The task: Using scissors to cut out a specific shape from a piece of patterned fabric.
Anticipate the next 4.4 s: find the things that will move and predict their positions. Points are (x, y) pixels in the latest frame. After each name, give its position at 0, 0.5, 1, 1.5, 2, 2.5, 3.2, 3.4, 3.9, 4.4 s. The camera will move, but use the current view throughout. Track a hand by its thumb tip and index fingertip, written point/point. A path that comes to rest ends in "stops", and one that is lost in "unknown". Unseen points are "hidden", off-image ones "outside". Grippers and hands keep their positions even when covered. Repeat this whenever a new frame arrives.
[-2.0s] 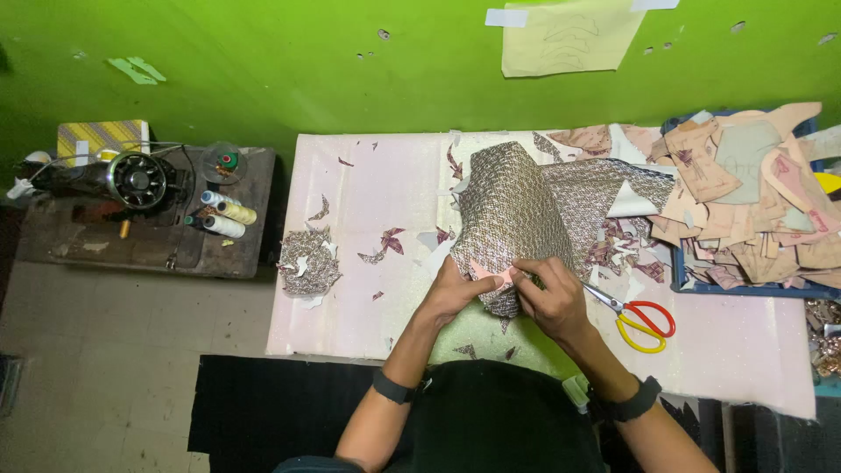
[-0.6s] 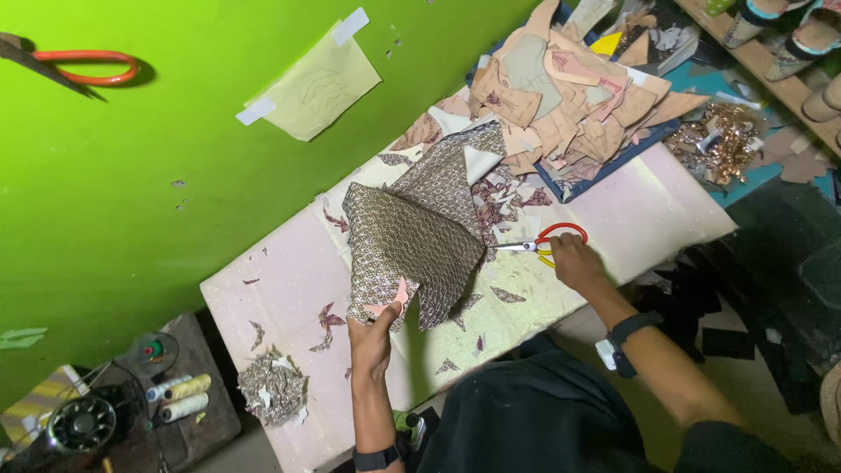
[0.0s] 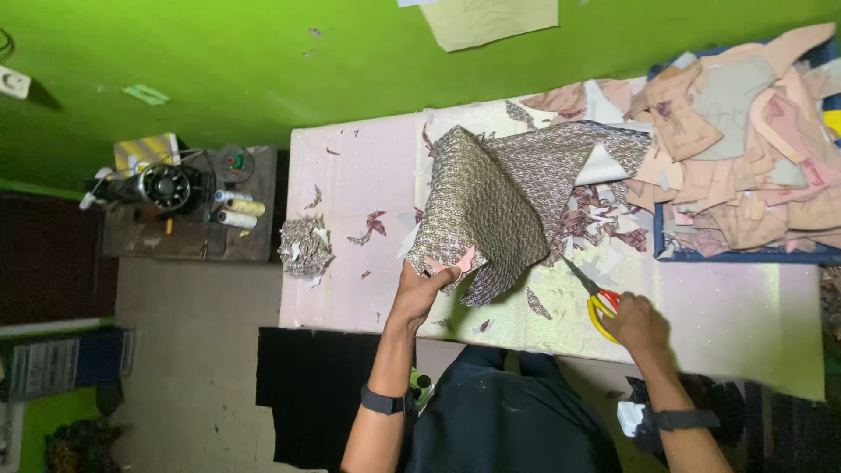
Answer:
red and yellow handled scissors: (593, 292) (563, 312) (457, 336) (448, 332) (438, 327) (435, 325) (440, 319) (436, 320) (444, 314) (462, 320)
large patterned fabric sheet: (497, 200) (469, 214) (441, 221) (434, 222) (443, 236) (436, 236) (429, 228) (429, 226) (424, 227) (419, 233)
small pink pattern template: (452, 265) (446, 271) (421, 269) (424, 265) (416, 278) (412, 277) (413, 268) (413, 268) (412, 269) (400, 281)
left hand: (457, 273)/(448, 242) (447, 279)/(435, 247) (421, 277)/(416, 242) (424, 276)/(422, 243) (420, 286)/(416, 251) (417, 286)/(411, 249) (415, 278)/(411, 246) (417, 279)/(412, 246) (415, 279)/(409, 245) (396, 290)/(401, 255)
right hand: (603, 315)/(623, 307) (567, 344)/(558, 335) (465, 366)/(462, 350) (460, 363)/(454, 343) (447, 358)/(446, 334) (449, 362)/(449, 336) (444, 336)/(455, 340) (445, 337)/(453, 337) (452, 325)/(461, 335) (486, 339)/(488, 345)

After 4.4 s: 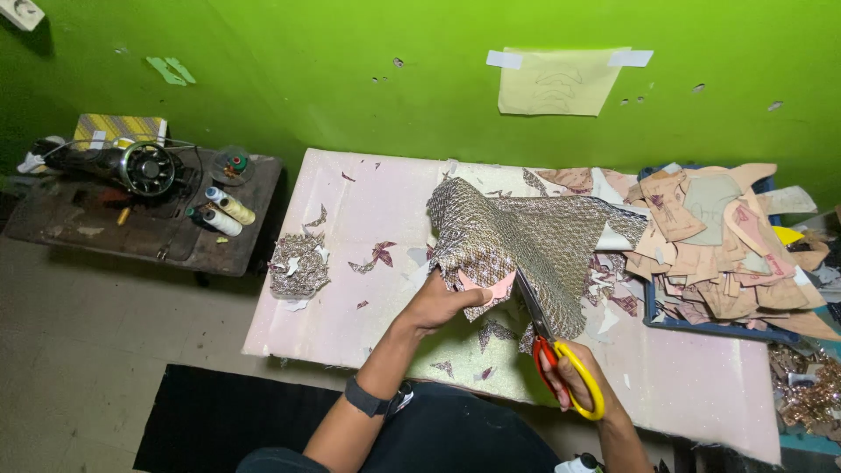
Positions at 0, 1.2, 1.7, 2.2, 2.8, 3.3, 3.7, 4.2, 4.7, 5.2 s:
red and yellow handled scissors: (545, 335) (572, 305) (549, 278) (550, 278) (547, 322) (549, 340) (549, 342) (550, 345) (541, 342) (543, 346)
large patterned fabric sheet: (519, 246) (502, 251) (494, 247) (492, 241) (497, 248) (500, 250) (499, 252) stops
small pink pattern template: (488, 289) (487, 301) (480, 299) (482, 295) (465, 289) (464, 288) (455, 288) (455, 290) (451, 294) (449, 294)
left hand: (487, 296)/(488, 265) (484, 306)/(489, 282) (476, 305)/(481, 277) (481, 301)/(485, 277) (468, 293)/(473, 269) (467, 294)/(474, 265) (457, 294)/(461, 262) (456, 297)/(459, 268) stops
right hand: (565, 357)/(547, 370) (524, 329)/(545, 324) (504, 296)/(516, 293) (501, 289)/(522, 288) (548, 341)/(542, 350) (553, 355)/(559, 373) (558, 357)/(564, 375) (560, 358)/(561, 377) (557, 355)/(551, 376) (571, 349)/(557, 381)

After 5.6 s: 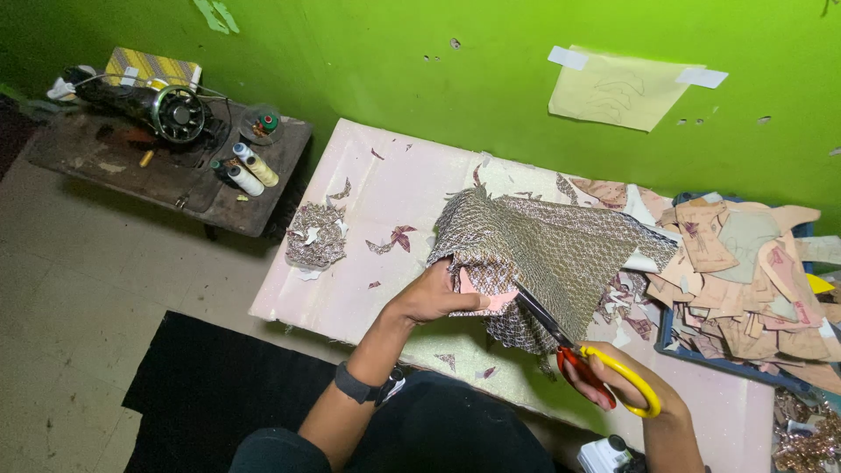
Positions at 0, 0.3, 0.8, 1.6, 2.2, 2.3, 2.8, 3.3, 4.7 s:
red and yellow handled scissors: (572, 347) (575, 343) (571, 324) (549, 322) (547, 321) (542, 323) (545, 324) (537, 326) (535, 338)
large patterned fabric sheet: (532, 254) (534, 255) (528, 259) (509, 254) (507, 255) (508, 256) (512, 257) (520, 253) (542, 255)
small pink pattern template: (486, 296) (488, 306) (481, 310) (466, 307) (469, 308) (471, 313) (474, 311) (489, 308) (511, 319)
left hand: (486, 304)/(498, 271) (482, 312)/(494, 280) (478, 317)/(486, 297) (460, 317)/(482, 283) (459, 319)/(477, 288) (464, 323)/(484, 288) (465, 324)/(483, 288) (488, 320)/(496, 279) (509, 332)/(516, 287)
right hand: (599, 354)/(575, 383) (590, 349)/(586, 372) (593, 347)/(594, 339) (571, 346)/(571, 331) (567, 364)/(573, 328) (572, 361)/(566, 332) (569, 368)/(569, 333) (567, 358)/(548, 342) (556, 372)/(540, 359)

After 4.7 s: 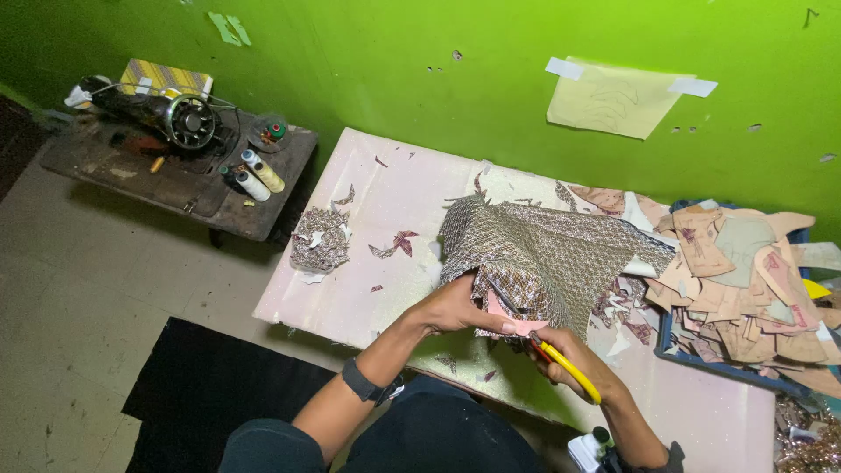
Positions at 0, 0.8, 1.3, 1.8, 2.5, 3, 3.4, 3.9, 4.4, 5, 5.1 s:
red and yellow handled scissors: (535, 339) (529, 329) (533, 327) (532, 325) (503, 316) (469, 306) (516, 305) (506, 317) (539, 265) (607, 229) (649, 230)
large patterned fabric sheet: (541, 256) (535, 257) (529, 255) (531, 259) (524, 263) (505, 271) (505, 273) (518, 273) (502, 232) (517, 251) (517, 251)
small pink pattern template: (511, 319) (503, 312) (488, 318) (493, 323) (457, 324) (411, 350) (349, 333) (411, 295) (426, 236) (539, 217) (583, 218)
left hand: (509, 331)/(516, 288) (500, 324)/(504, 288) (482, 331)/(485, 305) (488, 336)/(489, 318) (450, 335)/(469, 310) (409, 368)/(419, 341) (361, 349)/(358, 327) (420, 316)/(417, 286) (434, 247)/(417, 195) (544, 223)/(531, 156) (586, 224)/(575, 148)
right hand: (555, 371)/(540, 361) (543, 358)/(524, 345) (561, 352)/(530, 347) (559, 354)/(536, 343) (532, 336)/(523, 334) (477, 331)/(474, 329) (501, 314)/(528, 326) (491, 313)/(512, 333) (529, 251)/(539, 272) (555, 241)/(583, 240) (588, 234)/(621, 233)

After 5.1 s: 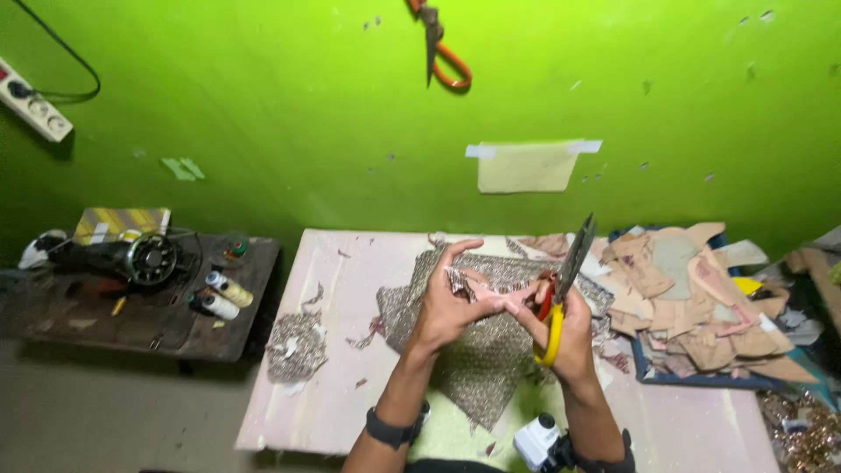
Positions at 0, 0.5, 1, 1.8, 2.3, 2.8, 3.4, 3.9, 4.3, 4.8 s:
red and yellow handled scissors: (559, 294) (728, 249) (727, 256) (796, 272) (784, 268) (761, 276) (750, 274) (782, 281) (800, 288) (790, 296)
small pink pattern template: (502, 298) (625, 254) (630, 268) (676, 283) (665, 280) (675, 310) (652, 288) (662, 272) (684, 267) (664, 277)
left hand: (502, 306)/(477, 246) (615, 251)/(604, 254) (624, 265)/(612, 277) (676, 287)/(661, 294) (671, 281)/(656, 276) (674, 292)/(667, 280) (676, 283)/(660, 267) (687, 282)/(643, 252) (707, 307)/(684, 265) (702, 285)/(684, 276)
right hand: (514, 308)/(538, 302) (648, 256)/(679, 249) (650, 265)/(677, 258) (697, 279)/(729, 268) (696, 286)/(718, 273) (688, 298)/(710, 284) (672, 294)/(693, 280) (694, 287)/(721, 273) (704, 283)/(735, 278) (695, 298)/(724, 287)

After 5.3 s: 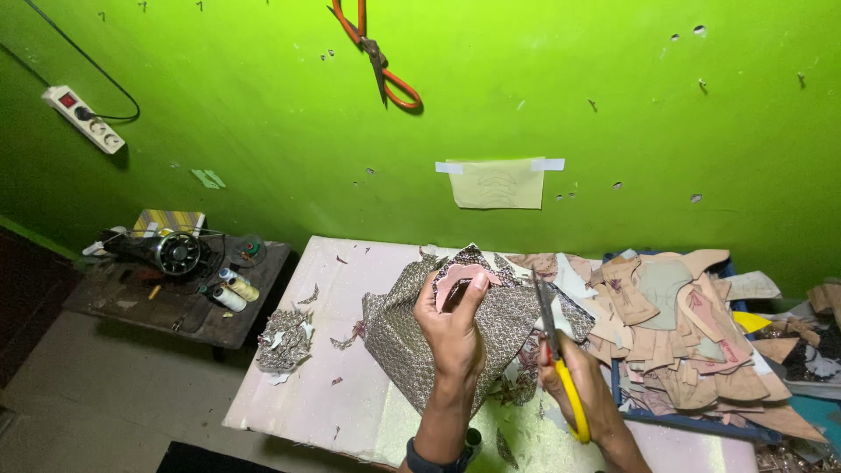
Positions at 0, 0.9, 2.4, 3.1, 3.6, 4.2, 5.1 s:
red and yellow handled scissors: (556, 355) (539, 349) (542, 353) stops
small pink pattern template: (463, 275) (482, 280) (480, 283) (487, 285) (486, 288) (486, 288) (491, 296)
left hand: (480, 279)/(466, 269) (500, 286)/(491, 279) (501, 293)/(491, 283) (504, 301)/(495, 286) (506, 305)/(499, 290) (506, 306)/(499, 291) (514, 312)/(505, 298)
right hand: (542, 369)/(542, 362) (535, 369)/(527, 364) (539, 374)/(526, 367) (544, 381)/(543, 373) (550, 387)/(553, 375) (549, 386)/(546, 379) (548, 384)/(535, 372)

